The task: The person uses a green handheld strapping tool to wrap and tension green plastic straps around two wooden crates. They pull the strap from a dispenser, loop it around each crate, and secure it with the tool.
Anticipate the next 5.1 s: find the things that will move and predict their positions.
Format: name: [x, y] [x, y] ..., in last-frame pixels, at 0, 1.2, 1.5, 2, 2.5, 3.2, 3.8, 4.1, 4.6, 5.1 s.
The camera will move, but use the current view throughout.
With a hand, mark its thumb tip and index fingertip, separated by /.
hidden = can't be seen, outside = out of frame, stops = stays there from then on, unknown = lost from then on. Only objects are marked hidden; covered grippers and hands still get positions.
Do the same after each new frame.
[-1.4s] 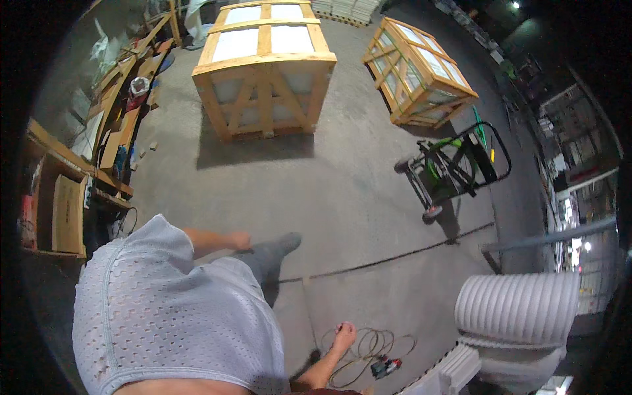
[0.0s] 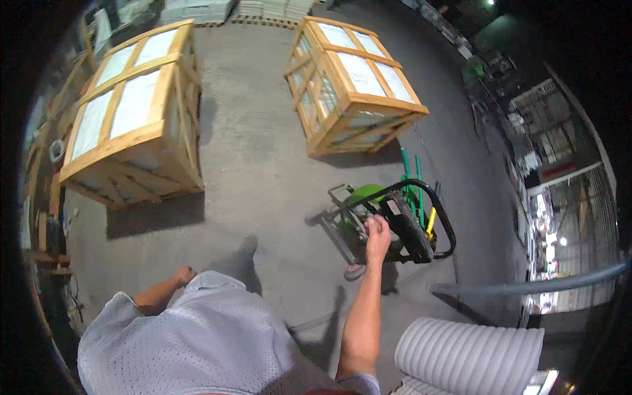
black strap dispenser cart with green coil: [380, 225] [375, 228] [366, 241] [334, 280] [333, 289] [340, 276] [335, 278] [340, 278] [346, 284] [349, 285]
green strap tensioner tool: hidden [397, 201] [374, 220] [335, 285] [342, 290] [350, 269] [352, 265] [354, 268] [357, 266] [362, 265]
yellow hammer with black grip: [432, 219] [433, 218] [416, 245] [383, 290] [387, 276] [390, 260] [390, 254] [391, 254] [393, 251] [400, 247]
green plastic strap: hidden hidden hidden hidden [345, 279] [350, 260] [351, 262] [350, 261] [350, 261] [351, 254]
left hand: [194, 272]/[192, 276] [236, 270]/[234, 277] [240, 253]/[237, 259] [210, 246]/[206, 253] [226, 252]/[222, 256] [310, 264]/[306, 263] [285, 275]/[278, 277] [288, 259]/[284, 262] [350, 243]/[358, 241] [327, 240]/[329, 235]
right hand: [371, 226]/[374, 223] [406, 205]/[411, 208] [367, 247]/[371, 244] [325, 332]/[328, 323] [355, 323]/[360, 315] [364, 295]/[369, 288] [380, 282]/[379, 284] [379, 288]/[380, 286] [378, 285]/[378, 285] [378, 280]/[379, 280]

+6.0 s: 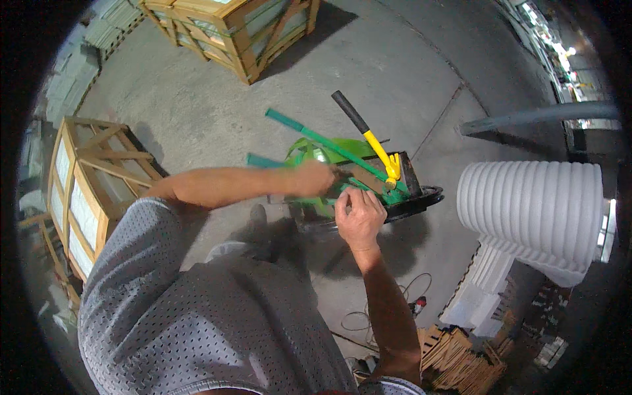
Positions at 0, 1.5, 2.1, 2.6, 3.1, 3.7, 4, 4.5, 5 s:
black strap dispenser cart with green coil: [351, 188] [338, 183] stops
green strap tensioner tool: [346, 185] [328, 195] [271, 147] [224, 162] [204, 157] [231, 153] [228, 158] [238, 169] [242, 174]
yellow hammer with black grip: [375, 144] [380, 136] [389, 136] [395, 125] [355, 151] [373, 198] stops
green plastic strap: [324, 158] [299, 200] [278, 162] [227, 166] [205, 162] [240, 158] [254, 163] [251, 207] [250, 211]
left hand: [318, 191]/[324, 180] [305, 193]/[303, 188] [264, 177]/[267, 178] [229, 185]/[232, 190] [212, 175]/[219, 180] [230, 183]/[233, 188] [238, 188]/[236, 186] [234, 202]/[231, 194] [233, 201]/[230, 197]
right hand: [348, 194]/[349, 194] [349, 196]/[352, 194] [392, 149]/[400, 138] [408, 140]/[411, 131] [373, 197]/[367, 182] [252, 169]/[250, 169] [245, 184]/[237, 191] [251, 203]/[253, 215] [262, 215]/[270, 225]

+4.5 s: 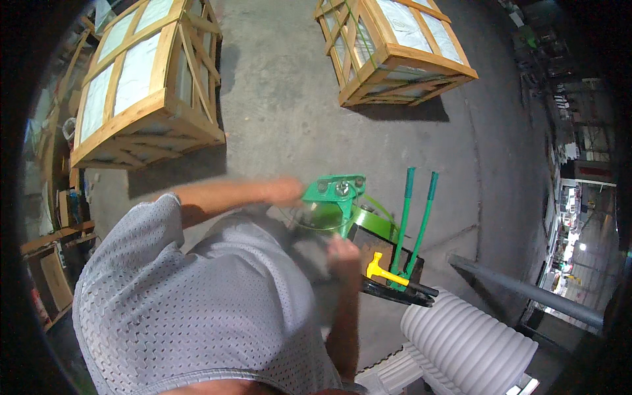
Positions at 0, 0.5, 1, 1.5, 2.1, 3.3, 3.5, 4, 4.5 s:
green strap tensioner tool: [336, 194] [333, 198] [335, 203] [341, 211] [341, 209] [320, 219] [317, 220] [319, 216] [323, 220]
green plastic strap: [321, 226] [315, 227] [315, 229] [323, 231] [313, 217] [294, 227] [291, 229] [314, 194] [317, 179]
left hand: [304, 208]/[302, 198] [303, 206]/[299, 199] [321, 204]/[324, 193] [334, 222]/[326, 221] [282, 190]/[280, 180] [285, 212]/[278, 204] [281, 214]/[276, 206] [282, 219]/[275, 212] [301, 219]/[309, 204]
right hand: [338, 231]/[329, 239] [332, 242]/[331, 253] [324, 242]/[323, 253] [320, 240]/[319, 245] [331, 246]/[328, 258] [340, 231]/[341, 229] [336, 228]/[340, 228] [364, 221]/[354, 222] [311, 246]/[312, 254]

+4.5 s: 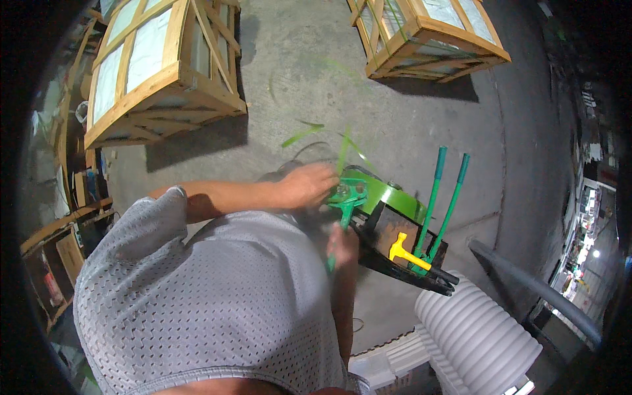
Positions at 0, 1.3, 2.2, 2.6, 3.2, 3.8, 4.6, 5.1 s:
green strap tensioner tool: [348, 196] [355, 188] [361, 193] [402, 215] [399, 220] stops
green plastic strap: [344, 153] [256, 144] [337, 118] [285, 133] [287, 123] [266, 139] [337, 161] [333, 180]
left hand: [325, 195]/[334, 180] [342, 188]/[337, 184] [323, 121]/[321, 121] [279, 78]/[280, 87] [234, 53]/[241, 59] [188, 68]/[194, 69] [300, 160]/[301, 158] [315, 174]/[322, 167]
right hand: [335, 224]/[335, 232] [338, 212]/[337, 218] [353, 214]/[350, 217] [397, 239]/[396, 235] [364, 205]/[361, 203] [377, 179]/[373, 179] [386, 187]/[375, 184] [364, 187]/[356, 188]

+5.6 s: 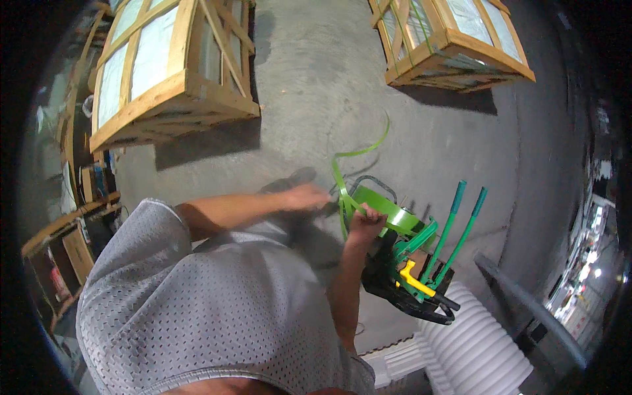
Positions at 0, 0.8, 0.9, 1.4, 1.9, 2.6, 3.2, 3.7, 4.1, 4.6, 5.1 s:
green plastic strap: [341, 186] [300, 245] [305, 234] [321, 235] [258, 214] [230, 171] [225, 110] [271, 92] [303, 81] [232, 156] [221, 145]
left hand: [327, 200]/[324, 200] [156, 166]/[172, 160] [173, 167]/[187, 166] [295, 249]/[285, 243] [196, 210]/[188, 213] [174, 160]/[163, 164] [163, 125]/[148, 150] [197, 76]/[174, 87] [222, 60]/[200, 66] [181, 143]/[181, 140] [190, 132]/[192, 146]
right hand: [388, 210]/[382, 220] [376, 213]/[367, 219] [375, 213]/[365, 220] [380, 222]/[375, 232] [347, 209]/[337, 206] [237, 205]/[242, 197] [194, 195]/[194, 186] [283, 303]/[286, 305] [244, 307]/[246, 313] [222, 176]/[230, 184] [195, 164]/[202, 167]

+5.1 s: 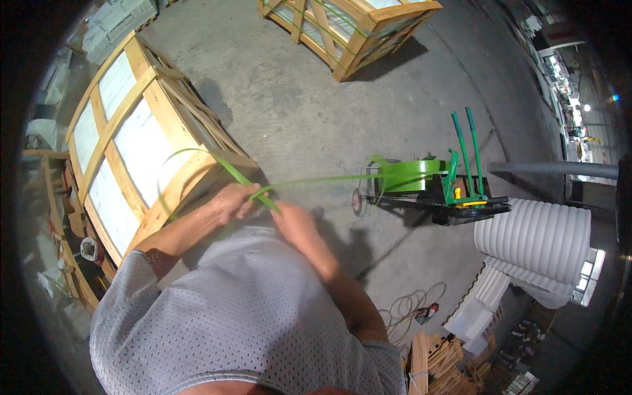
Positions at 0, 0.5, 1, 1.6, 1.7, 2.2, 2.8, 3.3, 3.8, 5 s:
green plastic strap: [291, 183] [280, 188] [249, 136] [232, 141] [233, 142] [232, 148] [233, 155] [245, 169] [242, 164] [237, 159]
left hand: [258, 186]/[263, 198] [254, 157]/[256, 170] [266, 180]/[259, 189] [261, 167]/[264, 180] [261, 167]/[263, 179] [259, 171]/[262, 183] [260, 174]/[263, 186] [267, 187]/[264, 205] [263, 182]/[261, 199] [261, 174]/[261, 189]
right hand: [275, 212]/[281, 212] [380, 254]/[384, 255] [263, 207]/[274, 212] [318, 197]/[311, 195] [317, 199]/[308, 197] [306, 216]/[303, 220] [319, 214]/[312, 225] [298, 237]/[299, 245] [309, 247]/[307, 257] [353, 205]/[364, 195]

